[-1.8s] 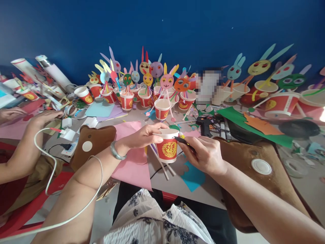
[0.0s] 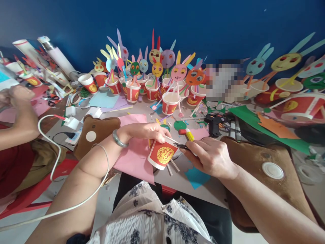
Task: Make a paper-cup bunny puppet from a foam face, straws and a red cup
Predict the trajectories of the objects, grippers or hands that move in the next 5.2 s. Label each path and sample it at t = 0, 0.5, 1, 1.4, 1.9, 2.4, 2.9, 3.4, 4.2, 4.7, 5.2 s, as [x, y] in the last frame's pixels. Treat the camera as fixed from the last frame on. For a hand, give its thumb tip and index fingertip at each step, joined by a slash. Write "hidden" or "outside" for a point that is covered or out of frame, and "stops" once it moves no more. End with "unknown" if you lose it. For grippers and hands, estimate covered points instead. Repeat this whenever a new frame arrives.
red paper cup with gold emblem: [162, 153] [161, 154] [162, 152] [180, 137] [182, 134] [183, 136] [173, 139] [170, 143] [169, 144] [168, 147] [166, 149]
small black snips: [182, 146] [180, 147] [185, 147] [201, 143] [202, 141] [207, 144] [200, 144] [191, 137] [187, 138] [185, 138] [185, 141]
left hand: [166, 141]/[166, 146] [164, 141]/[163, 142] [166, 140]/[167, 142] [178, 135]/[174, 139] [182, 144]/[183, 143] [178, 136]/[180, 140] [170, 129]/[171, 133] [168, 131]/[165, 135] [169, 135]/[165, 137] [169, 136]/[163, 138] [168, 137]/[164, 140]
right hand: [183, 148]/[189, 150] [182, 149]/[188, 152] [185, 149]/[188, 151] [190, 141]/[192, 138] [191, 138]/[194, 138] [196, 139]/[196, 140] [187, 143]/[193, 140] [186, 139]/[189, 134] [186, 140]/[188, 134] [184, 142]/[190, 141] [185, 144]/[189, 144]

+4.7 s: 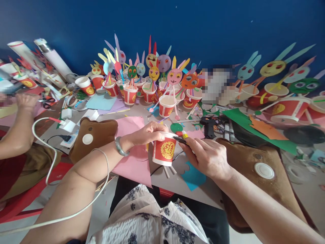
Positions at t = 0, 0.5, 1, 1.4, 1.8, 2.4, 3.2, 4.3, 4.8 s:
red paper cup with gold emblem: [165, 149] [163, 152] [161, 154] [163, 152] [175, 136] [177, 134] [177, 136] [179, 137] [178, 131]
small black snips: [181, 140] [181, 143] [181, 145] [181, 143] [194, 136] [186, 138] [185, 137] [195, 140] [194, 141]
left hand: [165, 138]/[160, 141] [164, 140]/[160, 143] [164, 142]/[159, 144] [166, 141]/[162, 143] [173, 130]/[172, 133] [176, 131]/[175, 132] [179, 134]/[176, 134] [179, 137]/[178, 137] [176, 141]/[179, 140]
right hand: [180, 144]/[186, 143] [181, 146]/[186, 146] [180, 147]/[186, 147] [181, 145]/[183, 144] [187, 137]/[189, 138] [182, 139]/[187, 146] stops

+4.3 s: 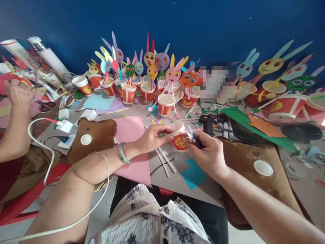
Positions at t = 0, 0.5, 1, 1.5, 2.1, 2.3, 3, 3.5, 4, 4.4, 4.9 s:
red paper cup with gold emblem: [178, 136] [177, 130] [177, 129] [179, 130] [178, 132] [178, 133] [174, 137] [170, 145] [166, 148] [167, 149] [167, 151]
small black snips: [194, 139] [193, 140] [194, 143] [196, 144] [192, 147] [192, 147] [196, 163] [191, 138] [185, 139] [183, 138] [179, 139]
left hand: [179, 136]/[178, 136] [175, 140]/[178, 139] [176, 142]/[181, 139] [177, 144]/[182, 141] [179, 146]/[182, 144] [179, 146]/[182, 143] [173, 129]/[172, 130] [173, 132]/[171, 132] [171, 134]/[171, 135] [172, 135]/[172, 135] [173, 137]/[173, 137]
right hand: [184, 138]/[186, 140] [183, 140]/[182, 140] [183, 141]/[185, 138] [184, 140]/[186, 139] [184, 144]/[184, 143] [184, 144]/[184, 144] [185, 152]/[184, 152] [185, 139]/[186, 135] [182, 141]/[185, 138] [182, 141]/[187, 139] [182, 143]/[191, 146]

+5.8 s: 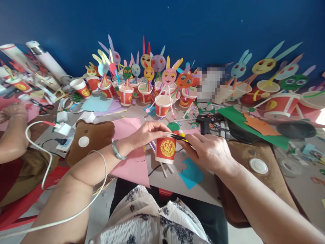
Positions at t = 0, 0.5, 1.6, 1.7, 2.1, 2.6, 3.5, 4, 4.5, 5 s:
red paper cup with gold emblem: [166, 148] [165, 149] [164, 153] [165, 151] [167, 148] [171, 137] [175, 131] [175, 131] [172, 130] [175, 135]
small black snips: [179, 138] [179, 138] [183, 139] [189, 135] [186, 136] [186, 140] [189, 141] [182, 148] [187, 144] [181, 156]
left hand: [171, 134]/[171, 134] [170, 133]/[171, 134] [170, 135]/[171, 133] [170, 135]/[171, 134] [170, 134]/[172, 132] [170, 134]/[167, 134] [170, 135]/[168, 131] [167, 132]/[166, 132] [174, 148]/[171, 121] [176, 154]/[173, 122]
right hand: [180, 142]/[188, 141] [180, 142]/[187, 141] [182, 142]/[185, 143] [189, 137]/[187, 139] [178, 139]/[179, 144] [180, 141]/[180, 141] [182, 141]/[183, 140] [181, 145]/[177, 142] [184, 144]/[179, 139] [182, 151]/[174, 145]

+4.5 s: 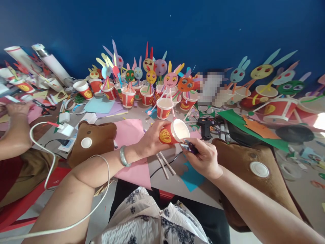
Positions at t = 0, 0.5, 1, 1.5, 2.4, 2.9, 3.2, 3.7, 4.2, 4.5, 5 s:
red paper cup with gold emblem: [174, 132] [177, 137] [178, 136] [173, 137] [167, 128] [167, 128] [168, 129] [169, 131] [169, 133] stops
small black snips: [188, 146] [183, 158] [197, 141] [193, 139] [186, 141] stops
left hand: [176, 150]/[173, 124] [178, 156]/[175, 125] [176, 150]/[181, 124] [178, 146]/[180, 127] [171, 133]/[168, 122] [171, 136]/[168, 120] [172, 135]/[169, 122] [173, 137]/[172, 123] [173, 137]/[172, 125] stops
right hand: [185, 147]/[181, 142] [184, 154]/[176, 147] [183, 146]/[187, 129] [181, 141]/[184, 132] [179, 142]/[178, 139] [178, 143]/[179, 143] [179, 142]/[181, 146] [180, 141]/[185, 148] [180, 141]/[186, 149] [180, 141]/[187, 149] [181, 142]/[183, 147]

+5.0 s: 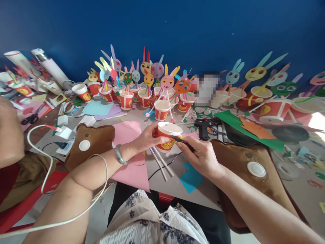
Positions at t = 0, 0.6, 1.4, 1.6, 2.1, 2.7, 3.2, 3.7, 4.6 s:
red paper cup with gold emblem: [168, 136] [165, 134] [169, 131] [169, 131] [169, 133] [170, 133] [169, 141] [168, 143] [166, 149]
left hand: [171, 139]/[170, 127] [173, 143]/[165, 121] [173, 144]/[161, 123] [174, 144]/[162, 119] [174, 146]/[162, 125] [176, 148]/[164, 124] [170, 142]/[175, 124] [169, 145]/[175, 127] [167, 146]/[177, 133]
right hand: [178, 143]/[181, 148] [178, 143]/[180, 142] [181, 141]/[184, 142] [181, 142]/[183, 142] [180, 143]/[183, 145] [182, 142]/[183, 146] [182, 142]/[185, 142] [183, 143]/[183, 141] [182, 146]/[181, 145]

